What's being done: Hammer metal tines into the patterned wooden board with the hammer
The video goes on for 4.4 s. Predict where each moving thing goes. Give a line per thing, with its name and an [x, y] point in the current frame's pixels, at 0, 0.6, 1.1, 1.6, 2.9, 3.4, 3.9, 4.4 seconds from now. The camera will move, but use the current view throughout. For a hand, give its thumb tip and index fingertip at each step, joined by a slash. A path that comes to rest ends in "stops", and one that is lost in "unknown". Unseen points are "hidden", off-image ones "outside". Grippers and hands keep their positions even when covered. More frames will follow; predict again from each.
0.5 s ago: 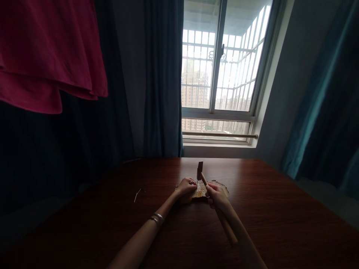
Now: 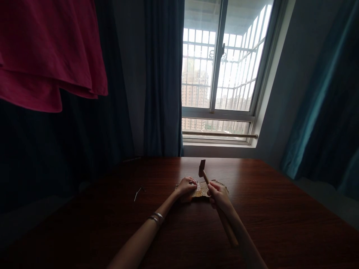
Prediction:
wooden-handled hammer: [214, 194] [238, 201] [249, 208] stops
left hand: [197, 186]/[197, 186] [194, 175]/[194, 174] [180, 172]/[182, 175] [180, 174]/[182, 177] [181, 177]/[182, 180] [170, 176]/[170, 183] [138, 198]/[133, 196] unknown
right hand: [208, 184]/[205, 184] [232, 195]/[232, 189] [244, 203]/[242, 199] [245, 204]/[244, 205] [196, 212]/[197, 215] [195, 209]/[194, 211] stops

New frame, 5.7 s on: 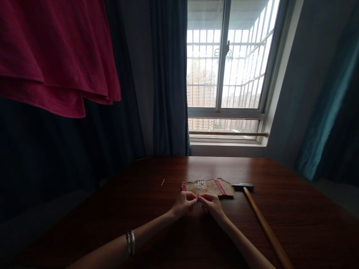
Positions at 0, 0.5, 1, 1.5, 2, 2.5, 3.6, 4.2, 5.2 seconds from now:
thin metal tine: [197, 197] [211, 180] [205, 180] [205, 180] [205, 181] [205, 182] stops
left hand: [200, 199]/[198, 202] [195, 190]/[193, 180] [195, 184]/[197, 183] [201, 177]/[201, 177] [203, 180]/[204, 180] [202, 182]/[203, 181] stops
right hand: [199, 197]/[197, 200] [212, 178]/[210, 179] [207, 179]/[205, 179] [207, 179]/[204, 180] stops

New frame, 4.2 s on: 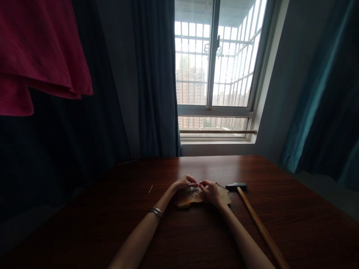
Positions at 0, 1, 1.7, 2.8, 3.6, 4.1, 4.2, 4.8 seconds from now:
left hand: [197, 186]/[199, 186] [197, 187]/[198, 186] [192, 189]/[195, 175] [200, 187]/[200, 173] stops

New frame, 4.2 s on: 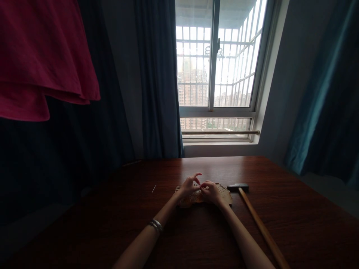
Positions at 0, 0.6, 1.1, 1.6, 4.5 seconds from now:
wooden-handled hammer: [252, 211] [252, 211] [252, 211] [253, 213] [218, 198]
right hand: [202, 188]/[199, 189] [202, 188]/[199, 190] [222, 184]/[219, 182] [250, 211]/[253, 206] [213, 191]/[214, 199]

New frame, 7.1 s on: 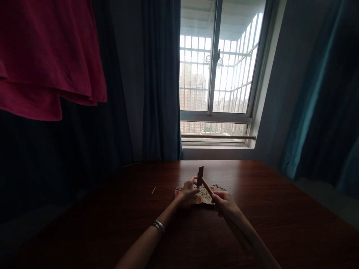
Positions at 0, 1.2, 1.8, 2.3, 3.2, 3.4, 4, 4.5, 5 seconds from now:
left hand: [200, 190]/[200, 179] [200, 190]/[200, 179] [200, 190]/[200, 180] [200, 190]/[200, 180] [200, 191]/[200, 180] [200, 190]/[200, 180] [199, 191]/[200, 180] [199, 189]/[199, 177] [193, 194]/[193, 184]

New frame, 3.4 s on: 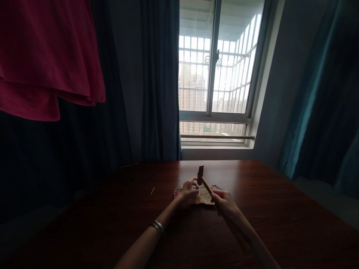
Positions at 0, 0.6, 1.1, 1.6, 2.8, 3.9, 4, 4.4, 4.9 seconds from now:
left hand: [199, 191]/[199, 180] [199, 191]/[199, 181] [199, 189]/[198, 177] [193, 194]/[192, 184] [197, 204]/[193, 186] [201, 192]/[200, 190] stops

